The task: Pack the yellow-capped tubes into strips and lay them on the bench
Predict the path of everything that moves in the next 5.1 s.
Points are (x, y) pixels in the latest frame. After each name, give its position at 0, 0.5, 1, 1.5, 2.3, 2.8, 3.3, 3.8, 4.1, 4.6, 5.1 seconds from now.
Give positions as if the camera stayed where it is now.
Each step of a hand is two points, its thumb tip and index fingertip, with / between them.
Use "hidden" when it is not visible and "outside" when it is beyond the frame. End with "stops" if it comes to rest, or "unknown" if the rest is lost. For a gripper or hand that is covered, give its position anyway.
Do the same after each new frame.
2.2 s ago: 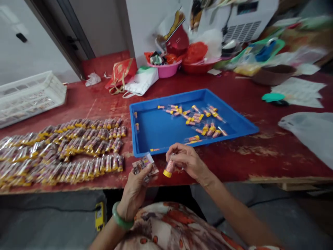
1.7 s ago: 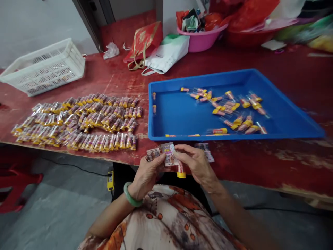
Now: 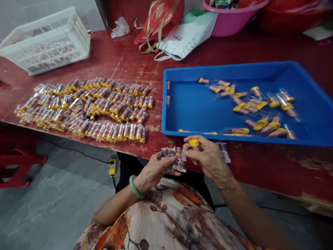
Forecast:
stack of printed plastic sleeves: (173, 158) (172, 157) (168, 155) (170, 152) (160, 150) (157, 151) (157, 152) (162, 155) (164, 157) (163, 159) (163, 159)
yellow-capped clear tube: (196, 148) (194, 146) (195, 158) (200, 161) (194, 162) (187, 165) (172, 160) (174, 157) stops
left hand: (175, 155)/(179, 154) (164, 143)/(183, 156) (180, 160)/(177, 158) (179, 157)/(176, 156) (167, 149)/(166, 154) (167, 151)/(165, 152) (167, 153)/(166, 154) (174, 162)/(173, 160) (176, 164)/(174, 165) (178, 167)/(175, 164) (177, 168)/(174, 167)
right hand: (183, 150)/(185, 141) (181, 150)/(183, 141) (186, 158)/(187, 151) (187, 154)/(192, 149) (201, 161)/(202, 152) (187, 172)/(198, 167) (177, 172)/(177, 163) (181, 166)/(178, 161) (182, 168)/(177, 164) (182, 170)/(177, 165) (180, 169)/(175, 167)

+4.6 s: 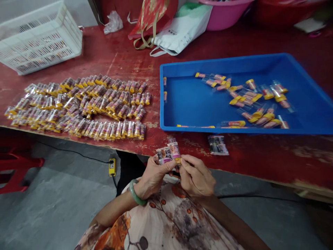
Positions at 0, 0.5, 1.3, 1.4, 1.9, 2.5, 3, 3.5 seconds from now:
stack of printed plastic sleeves: (163, 154) (163, 155) (145, 150) (143, 150) (140, 149) (142, 152) (132, 150) (125, 152)
yellow-capped clear tube: (175, 152) (175, 151) (161, 147) (159, 146) (157, 147) (160, 148) (155, 128) (139, 116)
left hand: (178, 161)/(175, 159) (178, 162)/(174, 162) (156, 155)/(155, 155) (154, 155)/(153, 156) (147, 153)/(150, 155) (150, 156)/(151, 157) (138, 150)/(144, 150) (112, 141)/(138, 147)
right hand: (182, 164)/(178, 160) (181, 164)/(176, 161) (167, 157)/(163, 151) (166, 151)/(163, 145) (159, 142)/(158, 139) (157, 141)/(156, 135) (141, 120)/(144, 116) (127, 120)/(128, 120)

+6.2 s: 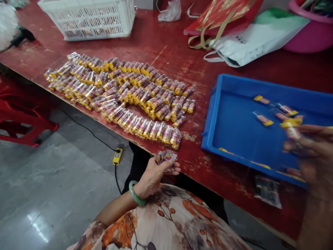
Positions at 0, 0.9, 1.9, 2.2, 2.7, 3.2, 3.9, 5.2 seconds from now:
stack of printed plastic sleeves: (165, 158) (187, 185) (197, 174) (194, 173) (192, 165) (196, 165) (203, 177) (196, 189)
yellow-capped clear tube: (293, 132) (210, 170) (257, 176) (236, 168) (226, 202) (230, 194) (231, 199) (206, 180)
left hand: (176, 158)/(178, 162) (195, 177)/(196, 177) (214, 183)/(203, 181) (215, 184)/(203, 176) (209, 170)/(200, 169) (209, 170)/(204, 166) (193, 157)/(213, 165) (213, 195)/(212, 200)
right hand: (293, 140)/(305, 132) (204, 180)/(204, 167) (268, 177)/(259, 165) (241, 167)/(240, 156) (231, 205)/(236, 199) (232, 202)/(245, 200) (234, 184)/(230, 182) (203, 180)/(200, 185)

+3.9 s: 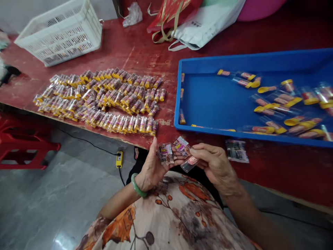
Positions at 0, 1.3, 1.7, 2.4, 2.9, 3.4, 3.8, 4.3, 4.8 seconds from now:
stack of printed plastic sleeves: (169, 152) (163, 163) (157, 147) (164, 156) (160, 149) (156, 148) (153, 146) stops
yellow-capped clear tube: (190, 163) (171, 154) (180, 161) (180, 162) (189, 164) (187, 161) (179, 160) (178, 158) (173, 158)
left hand: (157, 138)/(177, 141) (170, 162)/(175, 168) (165, 151)/(166, 151) (173, 156)/(174, 153) (167, 146)/(167, 144) (163, 144)/(162, 143) (159, 140)/(161, 140) stops
right hand: (190, 150)/(191, 151) (169, 155)/(167, 159) (176, 155)/(176, 155) (174, 153)/(175, 157) (192, 161)/(193, 158) (188, 165)/(192, 161) (179, 164)/(182, 161) (178, 163)/(182, 160) (173, 163)/(174, 162)

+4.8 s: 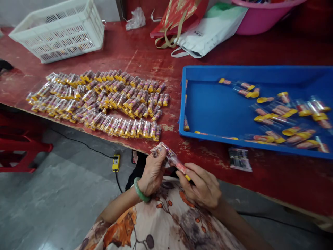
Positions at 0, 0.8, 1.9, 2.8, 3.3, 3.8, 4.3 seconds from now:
stack of printed plastic sleeves: (158, 151) (156, 149) (154, 149) (156, 152) (157, 154) (161, 158) (161, 161)
yellow-capped clear tube: (180, 167) (180, 166) (177, 164) (178, 165) (183, 172) (186, 178) (181, 174)
left hand: (166, 147)/(168, 147) (166, 146)/(167, 147) (163, 146)/(163, 147) (163, 147)/(165, 147) (166, 148)/(167, 148) (171, 156)/(170, 152) (174, 162)/(173, 158)
right hand: (179, 171)/(182, 171) (181, 172)/(182, 170) (179, 170)/(174, 170) (179, 172)/(176, 171) (183, 177)/(186, 178) (186, 181)/(184, 184) (182, 183)/(183, 179)

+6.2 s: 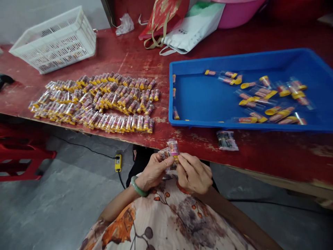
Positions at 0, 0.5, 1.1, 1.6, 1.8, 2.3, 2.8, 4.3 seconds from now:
stack of printed plastic sleeves: (164, 154) (162, 150) (160, 148) (161, 144) (161, 145) (159, 147) (140, 142) (139, 136)
yellow-capped clear tube: (174, 151) (171, 148) (171, 145) (171, 140) (172, 142) (170, 142) (154, 90) (140, 95)
left hand: (175, 159)/(177, 156) (170, 151)/(176, 157) (172, 152)/(177, 151) (170, 146)/(175, 147) (173, 148)/(175, 148) (173, 151)/(175, 151) (143, 136)/(150, 138) (141, 133)/(147, 137)
right hand: (179, 162)/(178, 157) (181, 163)/(182, 158) (184, 157)/(182, 153) (177, 156)/(177, 146) (177, 155)/(174, 148) (177, 144)/(178, 135) (151, 83)/(154, 81) (145, 99)/(142, 101)

